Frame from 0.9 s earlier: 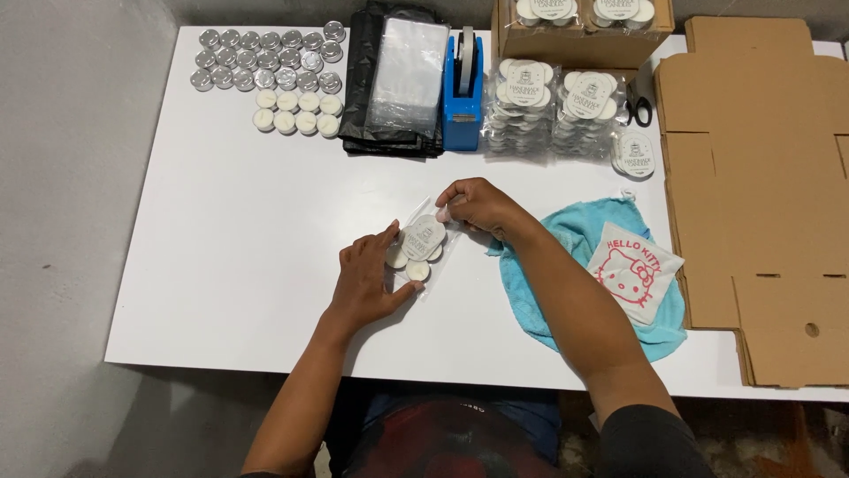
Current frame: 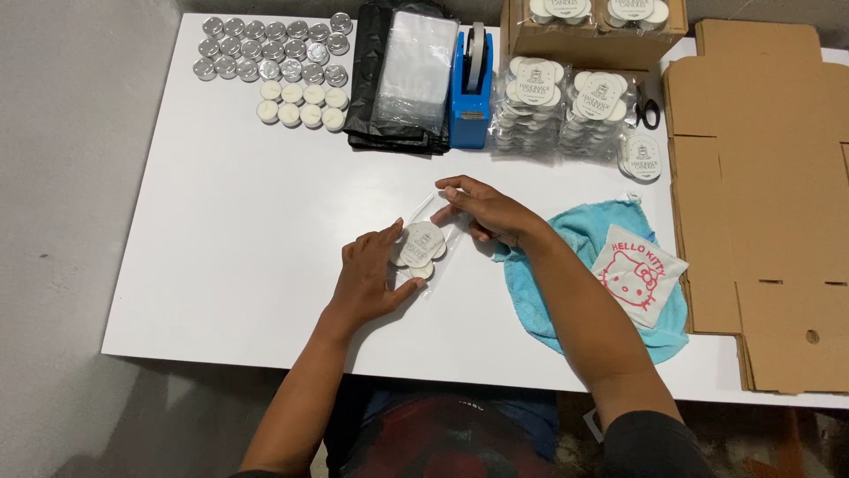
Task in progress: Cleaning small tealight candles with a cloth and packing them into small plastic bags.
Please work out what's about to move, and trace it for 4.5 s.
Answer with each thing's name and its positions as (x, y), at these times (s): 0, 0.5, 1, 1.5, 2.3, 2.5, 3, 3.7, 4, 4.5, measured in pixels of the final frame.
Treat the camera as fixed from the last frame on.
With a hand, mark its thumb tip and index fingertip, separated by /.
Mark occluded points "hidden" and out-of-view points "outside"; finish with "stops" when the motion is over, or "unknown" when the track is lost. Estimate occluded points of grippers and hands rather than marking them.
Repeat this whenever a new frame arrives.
left hand: (421, 281)/(399, 221) (422, 282)/(399, 223) (422, 283)/(398, 224) (422, 282)/(399, 224) (428, 281)/(400, 224) (434, 275)/(399, 230) (396, 226)/(388, 219) (395, 219)/(393, 225) (401, 230)/(395, 227) (399, 225)/(396, 228)
right hand: (445, 187)/(435, 187) (445, 188)/(437, 186) (442, 191)/(432, 190) (444, 190)/(431, 187) (463, 211)/(459, 204) (461, 209)/(460, 200) (450, 220)/(454, 228) stops

